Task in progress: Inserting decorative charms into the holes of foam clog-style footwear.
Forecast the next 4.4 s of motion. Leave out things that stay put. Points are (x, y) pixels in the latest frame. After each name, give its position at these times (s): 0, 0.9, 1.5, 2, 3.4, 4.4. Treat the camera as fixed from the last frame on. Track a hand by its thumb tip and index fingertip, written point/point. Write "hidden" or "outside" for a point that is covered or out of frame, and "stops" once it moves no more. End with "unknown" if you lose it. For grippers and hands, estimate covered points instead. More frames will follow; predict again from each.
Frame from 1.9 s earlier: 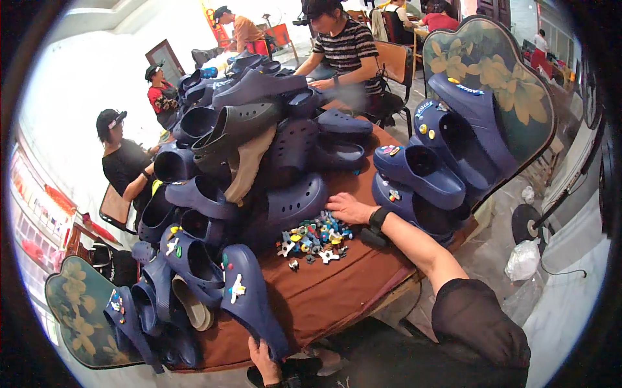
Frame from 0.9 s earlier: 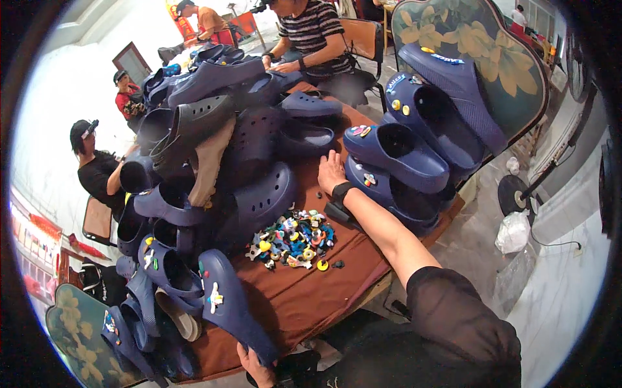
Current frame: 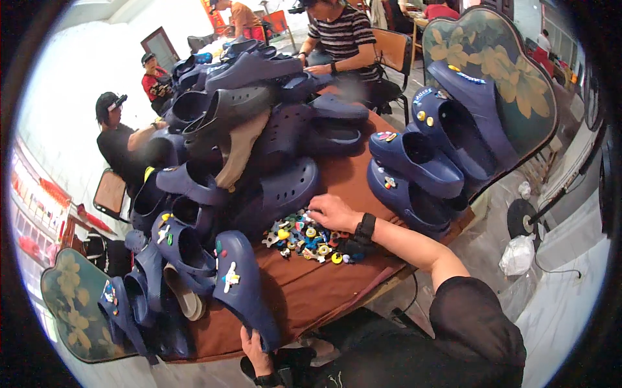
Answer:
navy clog with white, pink and green charms: (243, 286) (234, 282) (151, 258) (159, 262) stops
navy foam clog: (272, 197) (276, 172) (318, 253) (267, 311) (275, 306) (268, 307)
white cartoon puppy charm: hidden hidden hidden hidden (302, 212) (274, 318)
left hand: (251, 329)/(248, 319) (242, 327)/(235, 316) (151, 279)/(156, 275) (263, 354)/(246, 334) (250, 343)/(236, 334) (294, 324)/(242, 312)
right hand: (309, 218)/(307, 205) (301, 177)/(292, 166) (359, 263)/(349, 259) (285, 320)/(275, 317) (315, 209)/(307, 203) (296, 301)/(290, 296)

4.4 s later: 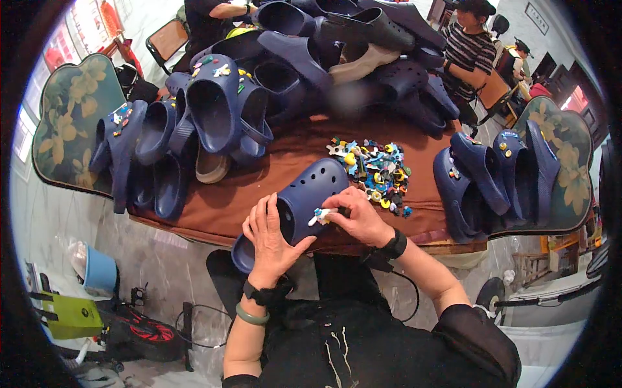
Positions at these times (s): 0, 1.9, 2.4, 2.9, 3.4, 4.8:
navy foam clog: (296, 209) (301, 210) (294, 221) (295, 213) (294, 217) (301, 209)
blue flower charm: (407, 210) (413, 206) (300, 186) stops
left hand: (310, 239)/(273, 197) (308, 247)/(280, 202) (313, 248)/(285, 203) (309, 243)/(278, 196) stops
right hand: (328, 217)/(326, 210) (413, 211)/(410, 200) (312, 190)/(306, 182) (299, 204)/(298, 197) (319, 189)/(304, 187) (426, 206)/(426, 201)

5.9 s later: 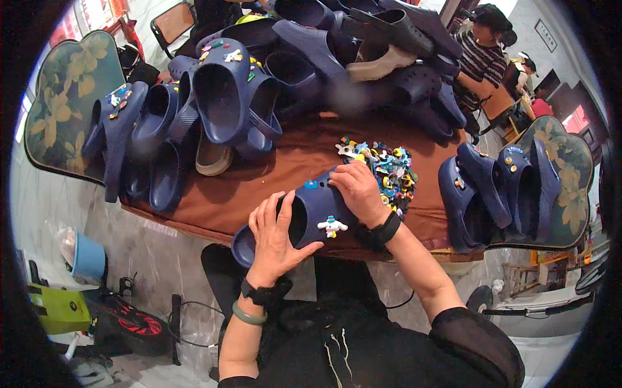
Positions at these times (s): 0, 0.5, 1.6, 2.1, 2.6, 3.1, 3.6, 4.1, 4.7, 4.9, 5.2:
navy foam clog: (301, 213) (302, 211) (307, 209) (307, 212) (303, 212) (300, 215) (303, 215) (311, 193) (273, 178) (239, 177) (290, 203)
small lavender charm: (330, 178) hidden (330, 163) stops
yellow heart charm: hidden hidden (357, 175) (348, 187) (353, 192) (349, 200) (357, 203) (344, 188) (349, 186) stops
left hand: (319, 245)/(292, 191) (315, 245)/(290, 192) (313, 244)/(286, 192) (315, 245)/(287, 195) (317, 243)/(289, 191) (316, 241)/(291, 187) (317, 249)/(302, 190) (303, 222)/(276, 167) (265, 207)/(240, 156) (230, 215)/(194, 170) (289, 249)/(248, 187)
right hand: (332, 185)/(332, 177) (335, 197)/(329, 182) (355, 181)/(354, 173) (349, 183)/(351, 178) (354, 192)/(357, 188) (352, 201)/(353, 192) (364, 218)/(355, 198) (344, 200)/(344, 190) (391, 304)/(388, 302) (351, 288)/(349, 285) (271, 218)/(267, 214)

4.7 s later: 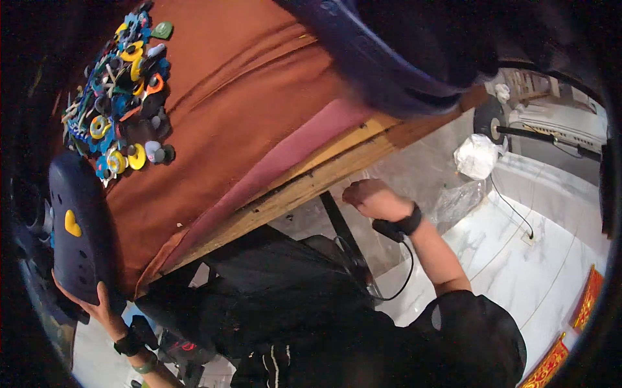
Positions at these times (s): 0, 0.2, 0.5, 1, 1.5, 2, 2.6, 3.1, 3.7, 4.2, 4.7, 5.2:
navy foam clog: (82, 233) (80, 248) (105, 241) (111, 254) (133, 283) (133, 289) (98, 237) (88, 253) (90, 251) (82, 246) (85, 252) (87, 247)
white cartoon puppy charm: hidden hidden hidden hidden hidden hidden hidden (251, 305) (82, 315) (78, 304) (83, 294) (79, 289)
left hand: (96, 279)/(55, 269) (99, 298)/(68, 291) (140, 291)/(78, 279) (143, 304)/(82, 293) (164, 326)/(133, 309) (163, 328)/(135, 308) (136, 285)/(77, 272) (123, 264)/(65, 261) (116, 263)/(97, 263) (101, 260)/(93, 235) (104, 263)/(94, 238) (107, 262)/(98, 245)
right hand: (351, 203)/(346, 199) (296, 193)/(292, 188) (151, 205)/(146, 203) (137, 211)/(133, 209) (178, 212)/(174, 210) (212, 217)/(210, 215) (293, 200)/(290, 196) (295, 254)/(270, 231) (109, 248)/(96, 251) (110, 244)/(92, 236) (115, 242)/(96, 235) (118, 253)/(95, 242)

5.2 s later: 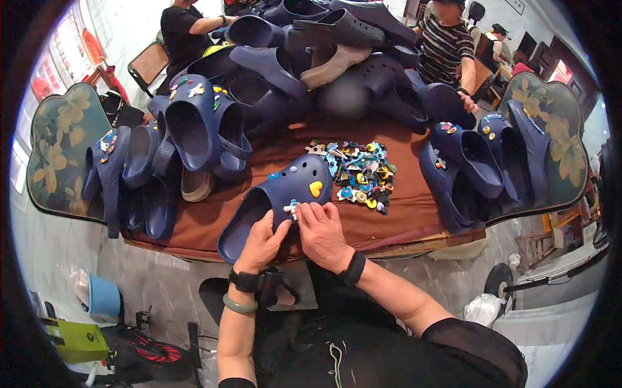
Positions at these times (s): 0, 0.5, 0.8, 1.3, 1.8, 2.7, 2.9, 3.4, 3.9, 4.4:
navy foam clog: (278, 204) (286, 204) (290, 208) (281, 211) (275, 214) stops
round yellow charm: hidden hidden hidden (364, 187) (324, 172) (306, 174) stops
left hand: (288, 223)/(285, 211) (286, 232)/(267, 187) (283, 239)/(268, 196) (291, 243)/(275, 204) (296, 242)/(279, 202) (298, 241)/(280, 201) (297, 240)/(279, 200) (292, 240)/(276, 200) unknown
right hand: (302, 225)/(299, 207) (323, 218)/(316, 204) (354, 201)/(353, 193) (365, 194)/(361, 186) (329, 169)/(324, 169) (314, 175)/(314, 170) (313, 173)/(312, 171) (354, 198)/(353, 193) (366, 178)/(366, 175) (357, 185)/(361, 172)

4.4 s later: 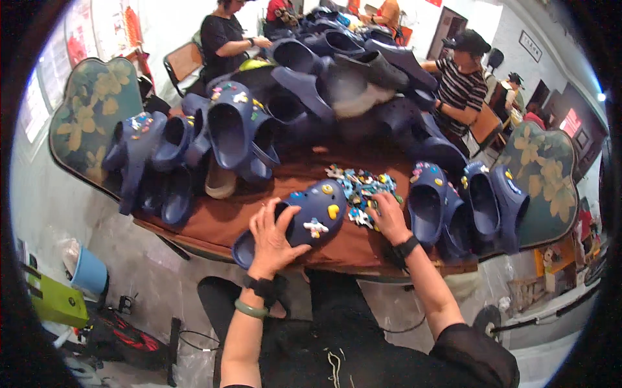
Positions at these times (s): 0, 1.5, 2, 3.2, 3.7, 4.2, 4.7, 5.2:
navy foam clog: (296, 219) (177, 121) (181, 127) stops
black foam clog: (369, 70) (369, 70) (369, 70) (337, 171) (298, 221) (279, 209) (293, 213) (293, 213)
left hand: (305, 249)/(296, 209) (150, 152)/(150, 148) (146, 172)/(151, 170) (258, 240)/(243, 221) (276, 235)/(267, 208) (257, 217)/(254, 196) (223, 234)/(222, 233) (253, 327)/(245, 329)
right hand: (368, 211)/(373, 200) (360, 250)/(362, 244) (360, 252)/(361, 246) (368, 192)/(368, 184) (347, 253)/(337, 239) (383, 253)/(386, 243) (389, 295)/(387, 289) (390, 360)/(392, 361)

